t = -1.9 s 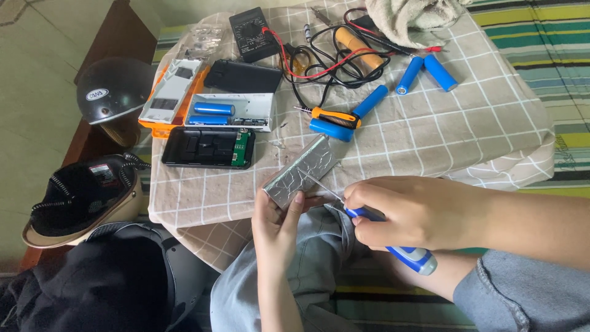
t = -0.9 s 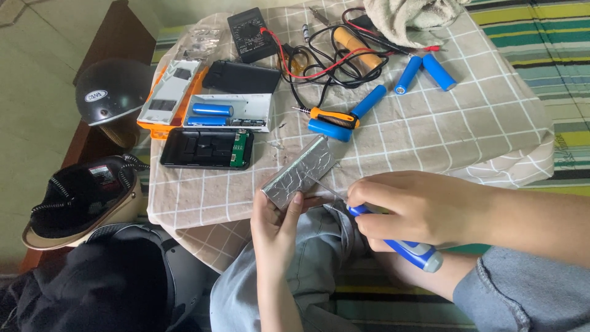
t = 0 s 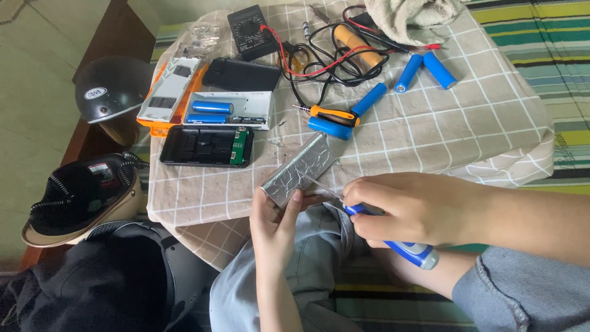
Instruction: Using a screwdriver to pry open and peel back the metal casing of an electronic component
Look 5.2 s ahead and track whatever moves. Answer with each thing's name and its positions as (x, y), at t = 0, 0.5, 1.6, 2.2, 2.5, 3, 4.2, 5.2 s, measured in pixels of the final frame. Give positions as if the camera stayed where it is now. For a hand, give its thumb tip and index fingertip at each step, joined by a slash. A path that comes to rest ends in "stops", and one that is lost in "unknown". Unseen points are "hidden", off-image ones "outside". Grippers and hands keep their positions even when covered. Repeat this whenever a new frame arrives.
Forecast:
blue and grey screwdriver: (374, 224) (371, 219) (374, 205) (366, 210) (367, 205) (370, 202) (371, 221) (369, 224)
right hand: (368, 230)/(361, 220) (357, 218)/(361, 223) (355, 208)/(366, 205) (350, 218)/(365, 214) (352, 214)/(360, 208) (354, 206)/(347, 197) (358, 220)/(353, 210) (352, 222)/(353, 213)

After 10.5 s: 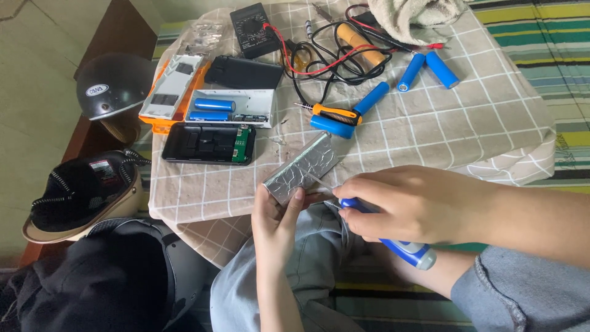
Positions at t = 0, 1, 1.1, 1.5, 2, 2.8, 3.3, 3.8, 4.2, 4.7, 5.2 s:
blue and grey screwdriver: (372, 221) (363, 233) (362, 233) (362, 235) (365, 238) (368, 237) (366, 238) (364, 237) (364, 236) (372, 231) (368, 230)
right hand: (353, 216)/(351, 205) (347, 227)/(345, 223) (345, 229)/(345, 224) (346, 230)/(346, 228) (351, 231)/(349, 232) (353, 229)/(351, 229) (351, 230)/(349, 230) (349, 230)/(348, 232) (347, 229)/(347, 231) (347, 235)/(356, 221) (348, 220)/(354, 218)

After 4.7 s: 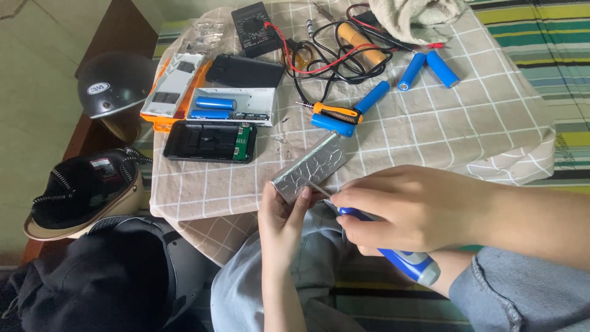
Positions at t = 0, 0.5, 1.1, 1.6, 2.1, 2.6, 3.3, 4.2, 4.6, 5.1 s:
blue and grey screwdriver: (372, 229) (369, 227) (370, 228) (371, 219) (369, 228) (360, 231) (362, 236) (359, 234) (362, 239) (363, 234)
left hand: (305, 191)/(299, 184) (306, 191)/(299, 182) (305, 191)/(298, 178) (306, 191)/(299, 180) (307, 193)/(282, 166) stops
right hand: (348, 232)/(357, 218) (349, 218)/(354, 215) (351, 221)/(355, 218) (355, 212)/(359, 208) (349, 222)/(355, 215) (347, 239)/(325, 210) (347, 234)/(345, 230) (342, 239)/(333, 219) (345, 233)/(353, 232) (353, 230)/(355, 230)

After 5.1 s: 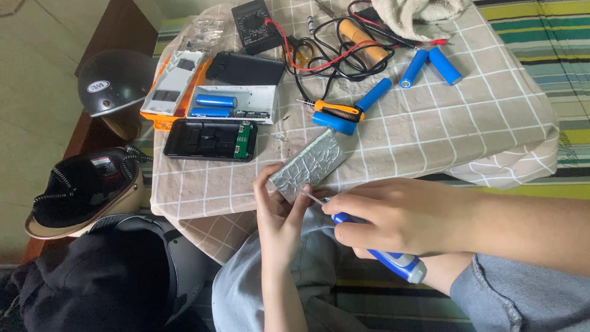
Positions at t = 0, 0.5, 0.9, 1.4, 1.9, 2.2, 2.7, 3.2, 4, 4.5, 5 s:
blue and grey screwdriver: (363, 232) (362, 232) (362, 233) (360, 233) (358, 190) (352, 189) (355, 190) (355, 185) (348, 188) stops
left hand: (309, 192)/(283, 168) (308, 191)/(282, 168) (308, 191)/(280, 168) (309, 190)/(281, 167) (295, 185)/(278, 164) (279, 185)/(277, 166) (267, 186)/(277, 169) stops
right hand: (354, 229)/(355, 229) (352, 227)/(353, 228) (352, 226)/(354, 229) (347, 231)/(350, 226) (350, 227)/(353, 201) (360, 215)/(362, 201) (369, 214)/(356, 193) (381, 207)/(360, 191) (380, 210)/(345, 186) (376, 207)/(341, 185) (376, 204)/(341, 180)

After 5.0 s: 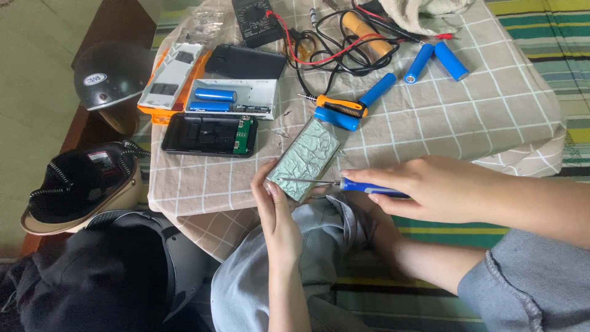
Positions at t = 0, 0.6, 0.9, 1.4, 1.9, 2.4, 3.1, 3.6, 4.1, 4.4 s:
blue and grey screwdriver: (352, 185) (348, 188) (352, 182) (354, 174) (358, 167) (364, 167) (358, 173) (354, 177) stops
left hand: (273, 185)/(275, 163) (272, 185)/(276, 163) (272, 185)/(276, 164) (276, 185)/(279, 160) (289, 184)/(278, 160) (286, 183)/(274, 160) (297, 182)/(274, 163) stops
right hand: (380, 203)/(344, 178) (377, 205)/(339, 179) (379, 201)/(342, 174) (378, 196)/(345, 165) (379, 192)/(349, 160) (383, 188)/(355, 160) (382, 193)/(341, 166) (381, 197)/(340, 171) stops

